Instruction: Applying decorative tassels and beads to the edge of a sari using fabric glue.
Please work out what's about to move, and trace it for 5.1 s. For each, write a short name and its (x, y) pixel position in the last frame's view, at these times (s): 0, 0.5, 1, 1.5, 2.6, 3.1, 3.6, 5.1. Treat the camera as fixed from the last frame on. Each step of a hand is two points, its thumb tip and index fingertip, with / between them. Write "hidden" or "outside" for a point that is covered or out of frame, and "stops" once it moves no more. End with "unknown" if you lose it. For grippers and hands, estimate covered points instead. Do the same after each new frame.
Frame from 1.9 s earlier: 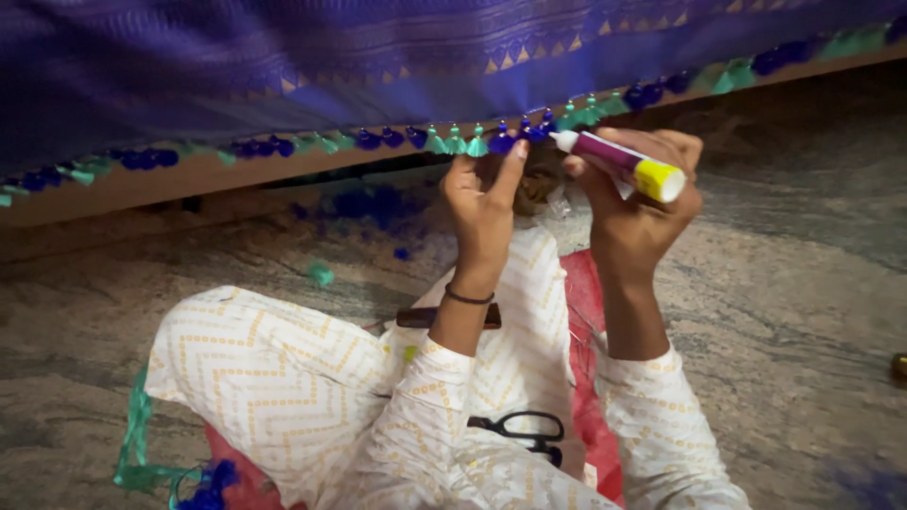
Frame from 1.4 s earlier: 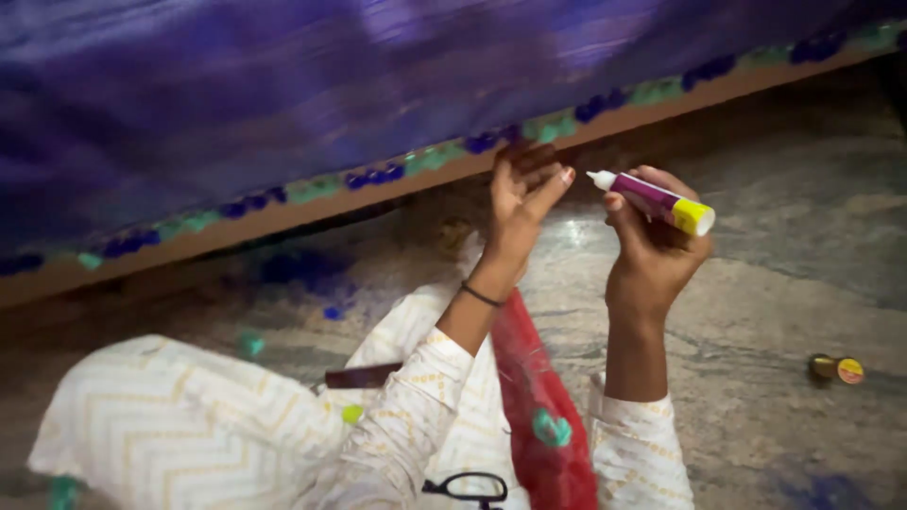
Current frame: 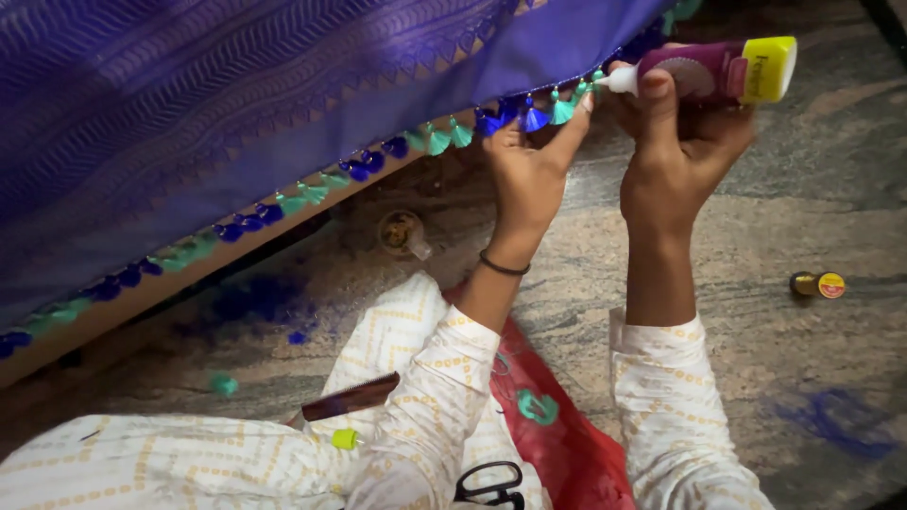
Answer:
purple and yellow fabric glue bottle: (704, 74) (709, 100) (687, 102) (692, 89) (678, 100) (658, 100) (627, 112) (612, 129)
purple sari with blue and green tassels: (269, 106) (268, 103) (269, 106) (247, 103) (227, 103) (232, 111) (241, 117) (242, 126)
left hand: (585, 103)/(576, 97) (585, 101)/(579, 88) (582, 106)/(566, 95) (546, 99)/(550, 87) (499, 101)/(487, 138) (515, 100)/(515, 69) (533, 117)/(507, 98) (521, 130)/(505, 126)
right hand: (659, 76)/(676, 57) (654, 93)/(678, 70) (634, 101)/(664, 78) (643, 87)/(662, 63) (629, 95)/(655, 72) (617, 98)/(617, 84) (583, 111)/(607, 88) (561, 128)/(593, 108)

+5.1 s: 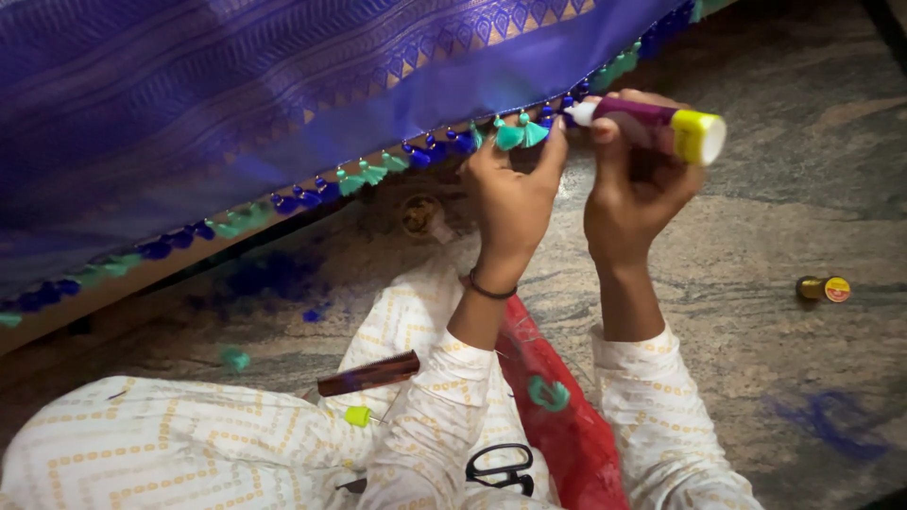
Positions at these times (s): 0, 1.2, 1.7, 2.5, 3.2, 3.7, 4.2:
purple and yellow fabric glue bottle: (652, 125) (655, 129) (631, 126) (645, 114) (598, 130) (606, 128) (576, 139)
purple sari with blue and green tassels: (283, 102) (274, 100) (276, 103) (253, 102) (250, 111) (245, 104) (254, 114)
left hand: (559, 123)/(543, 118) (525, 122)/(532, 106) (535, 126)/(531, 107) (492, 114)/(515, 109) (509, 131)/(511, 113) (489, 128)/(494, 112) (494, 145)/(487, 132)
right hand: (601, 122)/(634, 103) (608, 123)/(631, 99) (584, 125)/(618, 102) (593, 116)/(620, 93) (553, 130)/(582, 104) (559, 125)/(585, 105) (530, 141)/(561, 119)

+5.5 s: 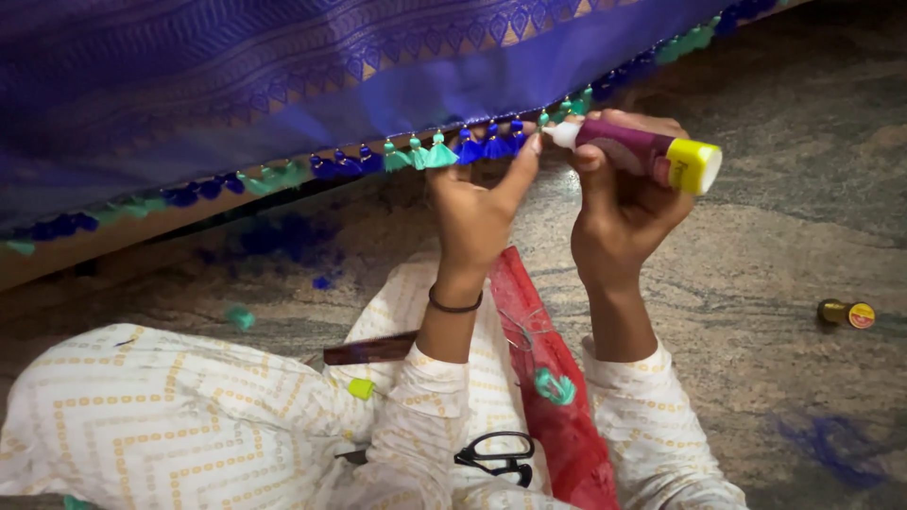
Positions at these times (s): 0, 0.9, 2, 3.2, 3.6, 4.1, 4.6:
purple and yellow fabric glue bottle: (638, 152) (598, 144) (581, 137) (560, 155) (623, 144) outside (884, 15)
purple sari with blue and green tassels: (312, 82) (286, 94) (278, 98) (278, 105) (302, 38) (302, 38) outside
left hand: (533, 144)/(521, 125) (501, 145)/(496, 132) (473, 139)/(470, 116) (479, 145)/(478, 124) (494, 135)/(502, 126) (642, 161)/(629, 171) (674, 142)/(677, 133)
right hand: (581, 145)/(612, 129) (546, 139)/(572, 123) (531, 135)/(555, 109) (509, 155)/(536, 130) (573, 136)/(615, 113) (884, 24)/outside outside

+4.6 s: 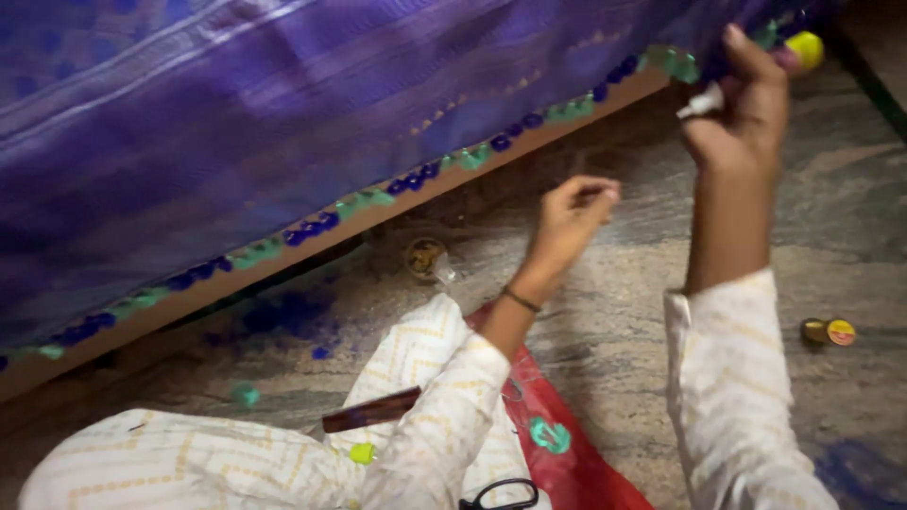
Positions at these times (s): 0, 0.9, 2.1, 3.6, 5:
purple and yellow fabric glue bottle: (762, 71) outside outside outside outside
purple sari with blue and green tassels: (283, 113) (298, 105) (312, 92) (310, 94) (290, 97)
left hand: (614, 193)/(616, 184) (737, 68)/(766, 41) (808, 138)/(814, 130) (839, 155)/(825, 135) (808, 147)/(805, 128)
right hand: (736, 29)/(749, 24) outside outside outside outside

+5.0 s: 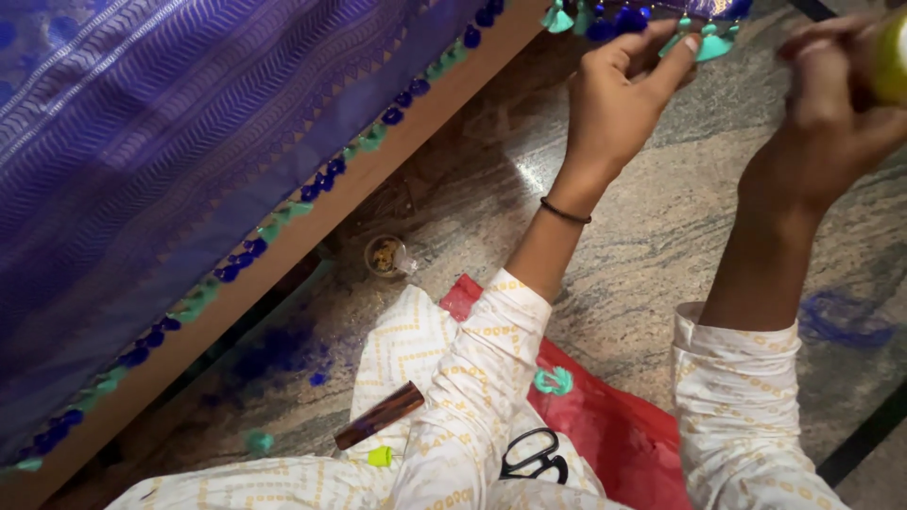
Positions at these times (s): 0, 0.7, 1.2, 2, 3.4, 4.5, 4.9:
purple and yellow fabric glue bottle: (870, 60) (809, 62) (837, 71) (790, 74) (703, 86) (796, 91) (830, 65)
left hand: (690, 45)/(684, 27) (687, 46)/(698, 38) (690, 64)/(687, 54) (672, 70)/(671, 59) (642, 75)/(642, 54) (695, 44)/(691, 35) (649, 48)/(662, 40)
right hand: (819, 41)/(838, 24) (741, 56)/(796, 48) (897, 62)/(839, 58) (752, 68)/(781, 51) (667, 70)/(675, 75) (866, 28)/(815, 40) (896, 62)/(821, 74)

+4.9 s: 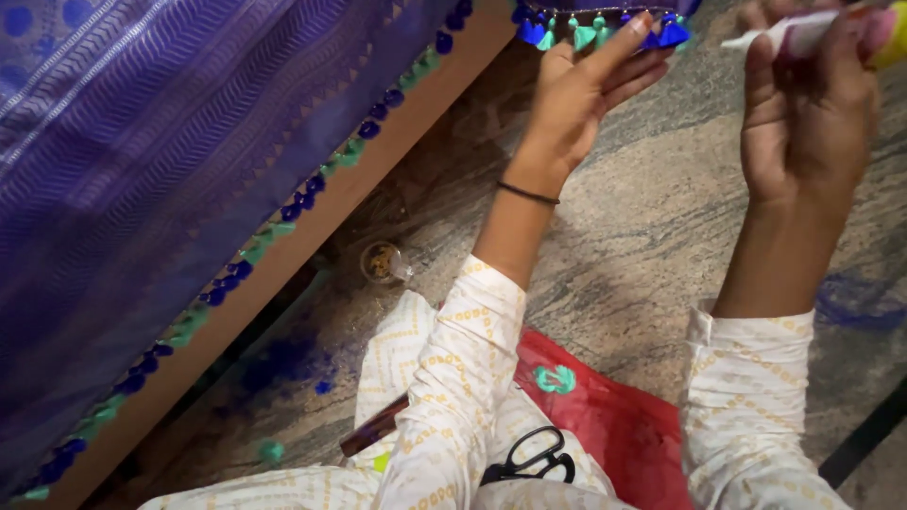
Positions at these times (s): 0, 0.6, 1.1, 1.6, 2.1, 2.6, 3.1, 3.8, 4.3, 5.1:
purple and yellow fabric glue bottle: (822, 34) (744, 14) (747, 12) (752, 18) (748, 8) (762, 1) (736, 1) (715, 4) (661, 44) (797, 6)
left hand: (633, 30)/(646, 20) (644, 44)/(654, 35) (648, 42)/(650, 47) (644, 46)/(647, 45) (647, 43)/(657, 31) (645, 42)/(646, 47) (620, 44)/(619, 30) (621, 49)/(628, 37) (610, 60)/(605, 29) (645, 19)/(652, 5)
right hand: (890, 27)/(814, 44) outside outside/(722, 9) (730, 19)/(743, 11) outside/(722, 11) (712, 6)/(747, 13) outside/(711, 3) (670, 10)/(698, 21) (601, 52)/(637, 49) (712, 20)/(756, 8)

